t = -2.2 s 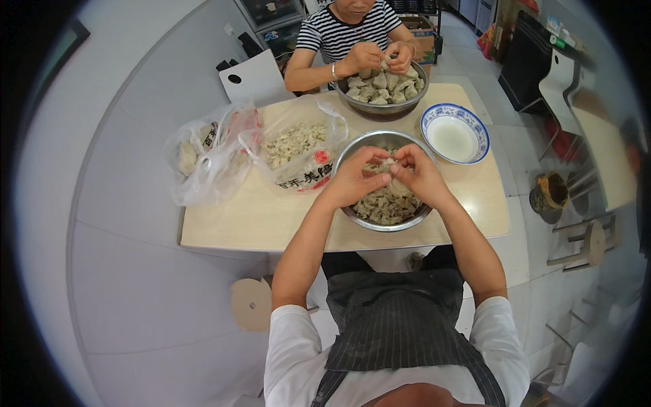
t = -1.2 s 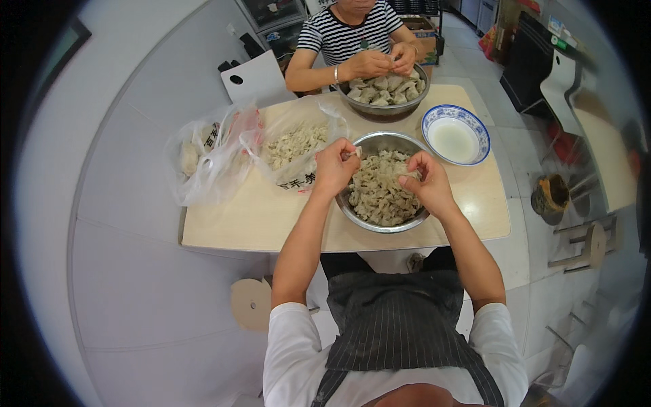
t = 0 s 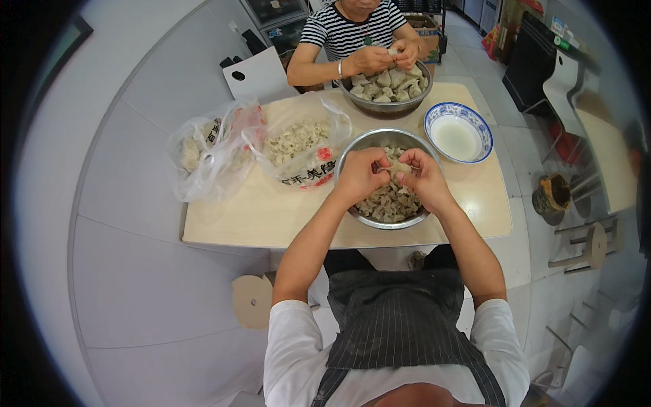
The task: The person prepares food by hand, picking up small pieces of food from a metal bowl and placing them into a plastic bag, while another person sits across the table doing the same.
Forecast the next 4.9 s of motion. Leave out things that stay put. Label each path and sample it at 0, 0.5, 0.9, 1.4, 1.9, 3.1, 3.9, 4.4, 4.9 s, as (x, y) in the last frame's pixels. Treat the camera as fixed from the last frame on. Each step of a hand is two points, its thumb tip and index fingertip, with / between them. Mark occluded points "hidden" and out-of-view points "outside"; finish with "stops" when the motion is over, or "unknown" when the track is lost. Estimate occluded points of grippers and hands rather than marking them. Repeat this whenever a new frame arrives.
left hand: (386, 172)/(384, 168) (380, 163)/(380, 158) (375, 162)/(374, 155) (373, 168)/(373, 154) (377, 165)/(376, 159) (391, 170)/(388, 164) (389, 178)/(388, 158) (391, 168)/(388, 159) (383, 182)/(386, 165)
right hand: (397, 174)/(400, 161) (396, 167)/(399, 156) (399, 165)/(401, 160) (399, 164)/(395, 162) (393, 175)/(395, 171) (399, 174)/(398, 165) (399, 173)/(397, 157) (397, 164)/(397, 157) (414, 190)/(409, 168)

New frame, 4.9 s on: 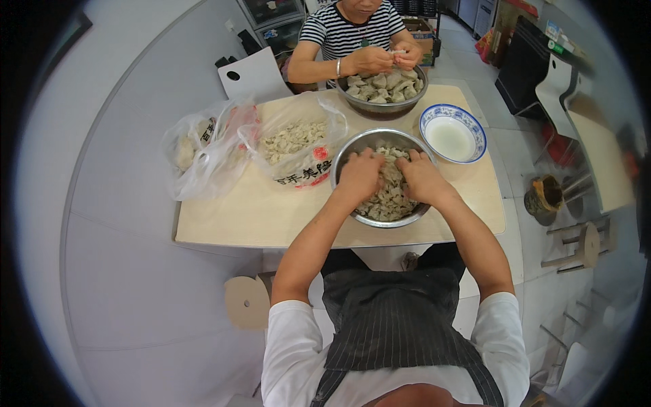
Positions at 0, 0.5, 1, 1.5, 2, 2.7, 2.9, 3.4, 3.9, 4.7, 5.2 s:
pale beige food chunk: hidden hidden (395, 161) (396, 166) (370, 166) (395, 168) (399, 166) (404, 172) (406, 171) (393, 165) (407, 176)
left hand: (377, 181)/(380, 164) (370, 166)/(369, 153) (394, 176)/(388, 160) (388, 182)/(385, 169) (373, 173)/(368, 156) (375, 168)/(373, 164) (372, 169)/(370, 167) (361, 157)/(358, 151) (367, 157)/(363, 154) (379, 167)/(377, 160) (366, 164)/(362, 161)
right hand: (408, 188)/(403, 167) (412, 182)/(402, 173) (399, 169)/(397, 152) (390, 175)/(388, 162) (393, 184)/(389, 156) (393, 178)/(388, 164) (396, 174)/(394, 158) (396, 180)/(394, 168) (396, 177)/(397, 165) (392, 177)/(399, 162) (395, 181)/(402, 166)

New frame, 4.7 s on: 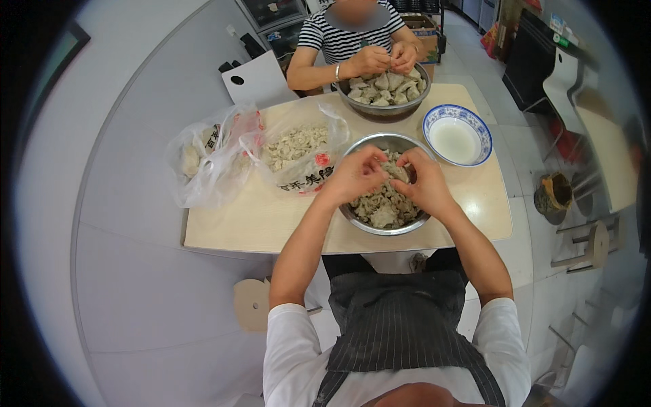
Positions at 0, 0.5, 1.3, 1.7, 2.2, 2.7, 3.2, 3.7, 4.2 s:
pale beige food chunk: (397, 172) (411, 183) (415, 174) (401, 175) (398, 166) (404, 165) (399, 164) (393, 164) (391, 175)
left hand: (382, 173)/(381, 166) (370, 170)/(365, 167) (367, 161)/(362, 157) (390, 181)/(385, 177) (392, 177)/(386, 171) (379, 157)/(374, 157) (378, 166)/(374, 163) (382, 168)/(375, 165) (380, 171)/(378, 167)
right hand: (396, 184)/(402, 168) (398, 188)/(405, 172) (401, 173)/(406, 164) (397, 180)/(400, 170) (399, 170)/(401, 160) (398, 169)/(398, 163) (397, 166)/(399, 161) (394, 168)/(392, 165) (392, 171)/(394, 173)

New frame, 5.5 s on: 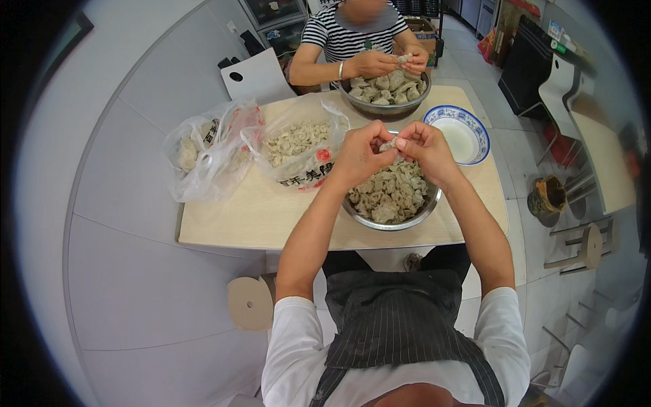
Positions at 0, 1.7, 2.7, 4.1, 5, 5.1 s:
pale beige food chunk: (384, 213) (384, 213) (393, 175) (396, 169) (398, 173) (397, 168)
left hand: (396, 150)/(389, 145) (375, 187)/(381, 178) (382, 184)/(378, 176) (381, 172)/(378, 165) (388, 182)/(382, 177) (383, 174)/(377, 172)
right hand: (396, 142)/(399, 141) (414, 189)/(403, 176) (388, 187)/(394, 169) (401, 168)/(398, 163) (392, 186)/(392, 171) (389, 179)/(390, 165)

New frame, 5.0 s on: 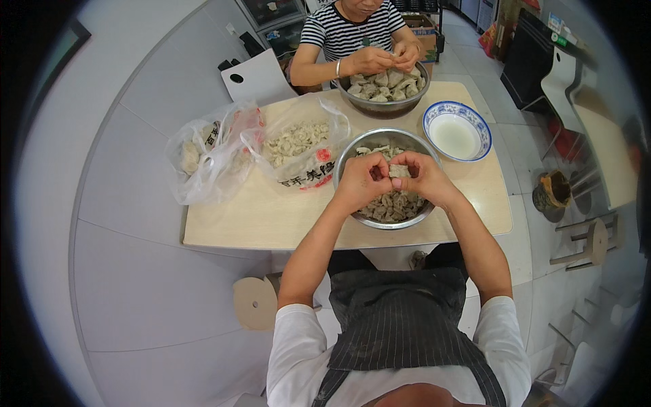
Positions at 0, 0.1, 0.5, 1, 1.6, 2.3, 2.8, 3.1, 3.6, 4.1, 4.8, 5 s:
pale beige food chunk: (399, 171) (397, 166) (412, 150) (405, 161) (406, 165) (397, 163) (399, 167) (406, 169) (399, 165) (396, 169) (396, 169) (403, 168)
left hand: (389, 180)/(382, 175) (384, 172)/(378, 170) (378, 174)/(371, 169) (385, 180)/(384, 173) (392, 179)/(386, 175) (399, 174)/(391, 160) (391, 170)/(387, 168) (369, 158)/(369, 152) (387, 165)/(381, 162) (392, 173)/(388, 166) (391, 171)/(387, 169) (370, 157)/(367, 154)
right hand: (393, 184)/(393, 169) (390, 177)/(391, 162) (405, 152)/(408, 146) (399, 170)/(396, 154) (393, 169)/(400, 160) (399, 160)/(394, 154) (395, 175)/(394, 165) (400, 178)/(403, 167) (397, 174)/(402, 164) (396, 180)/(401, 165) (395, 177)/(396, 168) (401, 175)/(402, 164)

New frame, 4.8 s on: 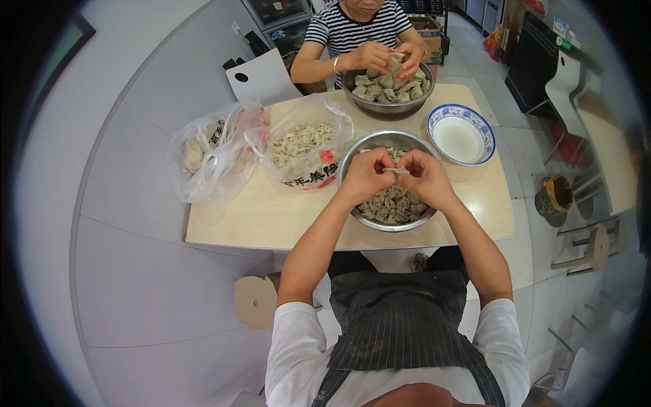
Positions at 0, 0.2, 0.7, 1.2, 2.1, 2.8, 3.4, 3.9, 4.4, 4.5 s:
pale beige food chunk: (399, 171) (406, 170) (396, 173) (394, 169) (403, 169) (394, 154) (398, 159) hidden hidden hidden
left hand: (394, 174)/(390, 172) (373, 159)/(371, 156) (389, 176)/(382, 170) (387, 171)/(383, 164) (385, 175)/(387, 155) (394, 160)/(389, 156) (393, 161)/(390, 156) (378, 189)/(383, 177) (399, 177)/(393, 156) (399, 180)/(394, 162)
right hand: (398, 179)/(399, 170) (404, 178)/(405, 167) (395, 177)/(398, 168) (393, 174)/(394, 169) (400, 175)/(400, 167) (394, 158)/(397, 157) (400, 164)/(403, 152) (415, 201)/(406, 181) (401, 181)/(398, 158) (401, 179)/(401, 157)

